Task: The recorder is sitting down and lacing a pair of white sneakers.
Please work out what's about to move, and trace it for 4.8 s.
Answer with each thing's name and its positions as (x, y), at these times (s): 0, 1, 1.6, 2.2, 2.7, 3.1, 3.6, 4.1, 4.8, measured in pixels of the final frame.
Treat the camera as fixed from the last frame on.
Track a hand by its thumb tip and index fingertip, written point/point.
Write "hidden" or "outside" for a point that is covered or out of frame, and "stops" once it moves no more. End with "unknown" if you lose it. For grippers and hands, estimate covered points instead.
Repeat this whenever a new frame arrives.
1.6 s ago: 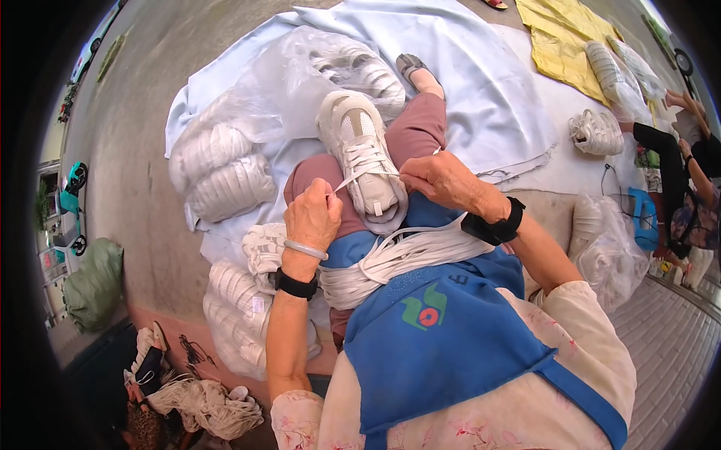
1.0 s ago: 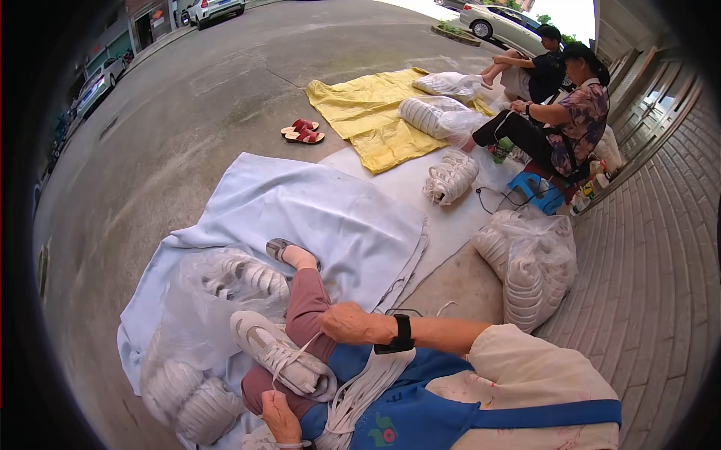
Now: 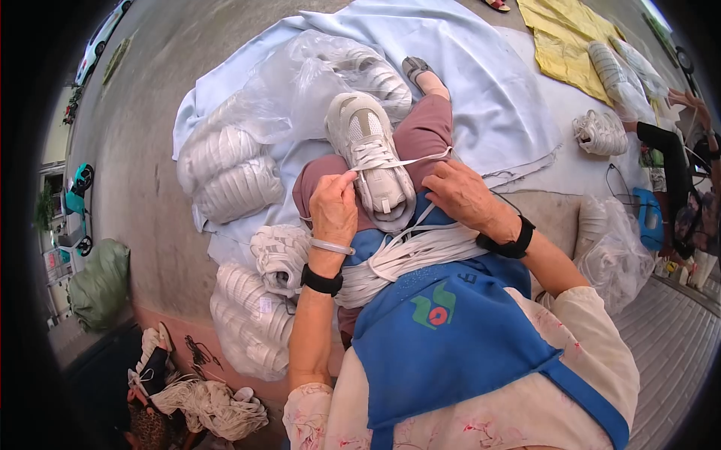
white and beige sneaker: (370, 156) (371, 155) (371, 156) (373, 156) (370, 149) (372, 148) (365, 142) stops
white shoelace: (376, 162) (378, 162) (376, 163) (375, 162) (371, 153) (373, 158) (367, 151) stops
left hand: (346, 183)/(352, 173) (349, 175)/(349, 171) (347, 176)/(344, 171) (360, 184)/(353, 174) (354, 178)/(357, 167) (357, 181)/(353, 174) (365, 187)/(364, 184) (374, 198)/(369, 190) (378, 209)/(376, 205)
right hand: (434, 201)/(430, 186) (435, 193)/(437, 189) (410, 158)/(407, 156) (406, 163)/(410, 163) (398, 161)/(401, 161) (386, 185)/(397, 171) (388, 178)/(389, 165) (391, 187)/(389, 172) (382, 178)/(383, 169)

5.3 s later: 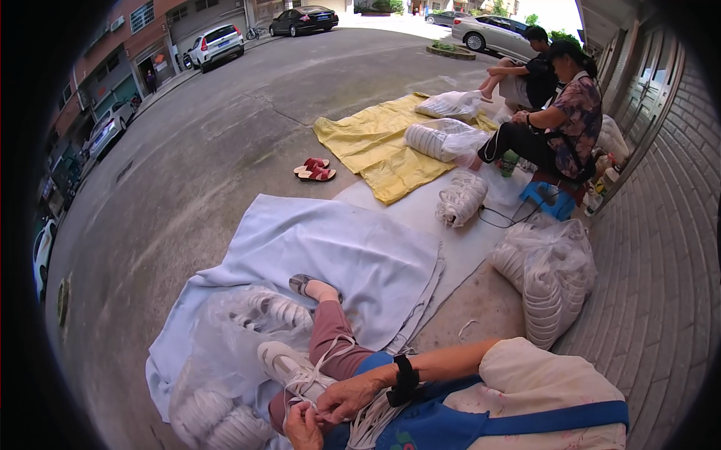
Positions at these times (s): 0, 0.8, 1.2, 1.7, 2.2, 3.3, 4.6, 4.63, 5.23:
left hand: (309, 406)/(311, 405) (307, 395)/(305, 396) (309, 393)/(307, 393) (309, 397)/(308, 395) (311, 393)/(307, 392) (331, 396)/(329, 395) (308, 392)/(304, 394) stops
right hand: (330, 417)/(331, 414) (325, 384)/(323, 380) (323, 383)/(319, 379) (323, 383)/(320, 379) (328, 386)/(324, 381) (317, 384)/(314, 381) (324, 379)/(316, 375) (323, 380)/(316, 376) (320, 381)/(323, 379)

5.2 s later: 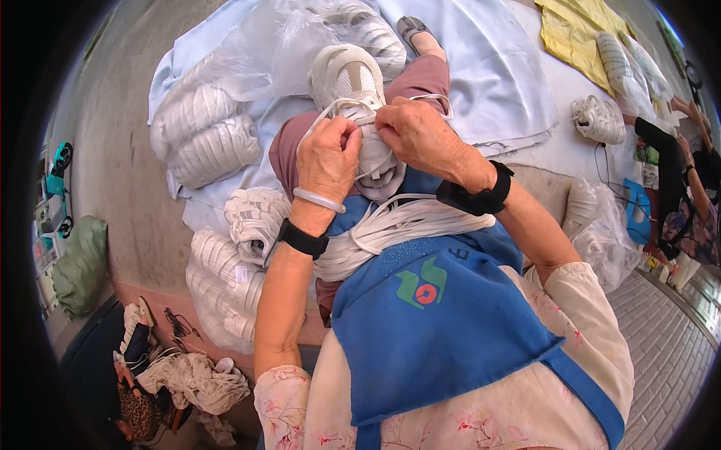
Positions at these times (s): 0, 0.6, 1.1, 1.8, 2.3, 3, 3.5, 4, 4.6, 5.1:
white shoelace: (359, 115) (357, 110) (360, 116) (359, 117) (369, 128) (360, 126) stops
left hand: (357, 132)/(351, 131) (356, 134)/(353, 131) (351, 134)/(346, 132) (92, 239)/(88, 220) (108, 287)/(105, 278) (322, 148)/(322, 143) (339, 152)/(335, 153) (351, 130)/(344, 124) (334, 130)/(329, 130) (348, 140)/(335, 143)
right hand: (384, 128)/(388, 129) (379, 131)/(377, 127) (382, 145)/(378, 133) (415, 134)/(430, 156) (534, 98)/(532, 112) (390, 136)/(392, 126) (394, 148)/(398, 143) (398, 142)/(400, 138) (416, 142)/(417, 136) (425, 135)/(426, 132)

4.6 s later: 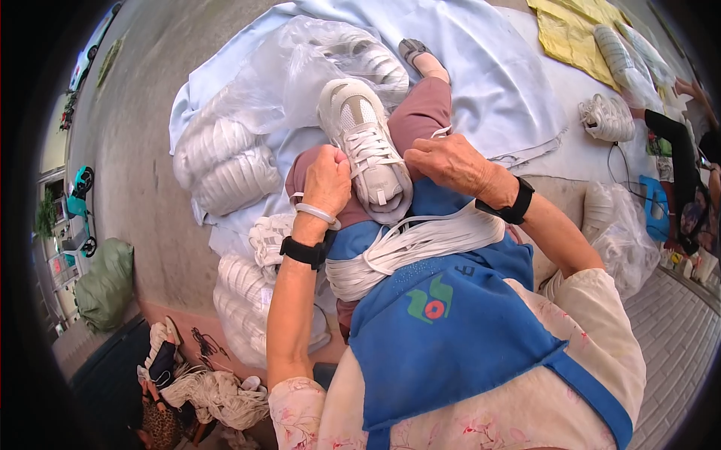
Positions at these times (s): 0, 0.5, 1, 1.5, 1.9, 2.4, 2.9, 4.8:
left hand: (344, 158)/(340, 159) (357, 168)/(346, 172) (335, 176)/(329, 174) (355, 171)/(347, 172) (360, 170)/(356, 170) (356, 166)/(353, 164) (350, 172)/(346, 170) (365, 169)/(360, 168)
right hand: (420, 165)/(420, 160) (429, 157)/(429, 154) (430, 153)/(429, 144) (406, 164)/(408, 158) (389, 162)/(389, 157) stops

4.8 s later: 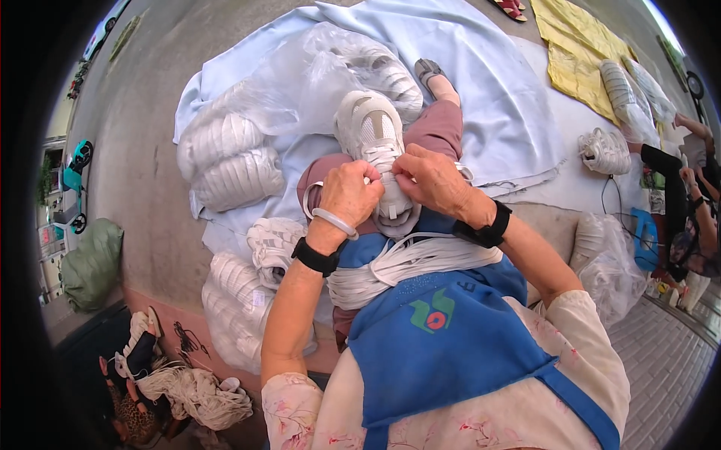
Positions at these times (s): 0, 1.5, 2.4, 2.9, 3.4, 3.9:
left hand: (377, 182)/(372, 180) (375, 172)/(371, 170) (360, 188)/(362, 185) (361, 205)/(360, 193) (357, 197)/(355, 196) (356, 197)/(356, 194)
right hand: (403, 176)/(403, 172) (398, 172)/(396, 163) (432, 191)/(437, 188) (448, 165)/(452, 169) (457, 199)/(464, 194) (443, 180)/(446, 176)

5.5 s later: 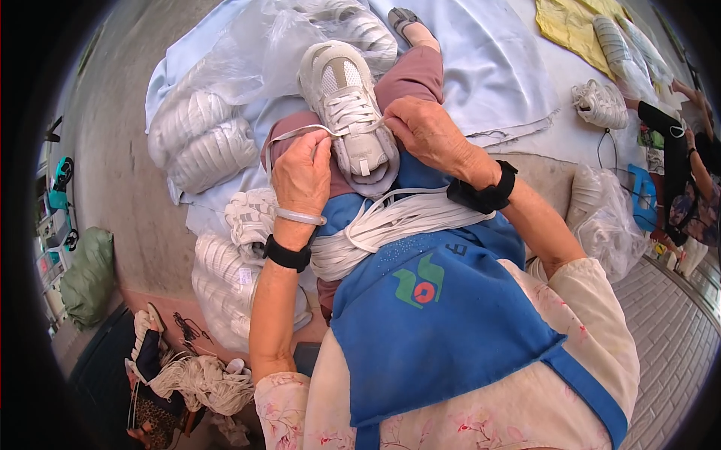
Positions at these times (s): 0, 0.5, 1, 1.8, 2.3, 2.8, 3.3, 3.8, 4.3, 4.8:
white and beige sneaker: (349, 115) (348, 114) (348, 111) (347, 110) (345, 107) (343, 104) (342, 106) (340, 118) (364, 100) (360, 109)
white shoelace: (354, 120) (350, 119) (352, 114) (351, 111) (353, 112) (351, 108) (350, 108) (361, 138) (389, 154) (358, 142)
left hand: (331, 144)/(323, 134) (340, 157)/(325, 140) (324, 146)/(331, 126) (338, 139)/(339, 132) (332, 140)/(326, 130) (330, 142)/(326, 137) (332, 139)/(323, 134) (367, 142)/(389, 156) (483, 254)/(479, 261) (330, 152)/(343, 163)
right hand: (388, 120)/(389, 119) (389, 120)/(391, 123) (382, 143)/(393, 128) (378, 131)/(382, 127) (347, 162)/(350, 154) (344, 146)/(341, 135) (340, 151)/(342, 135) (382, 343)/(382, 335) (398, 175)/(392, 199) (360, 219)/(365, 227)

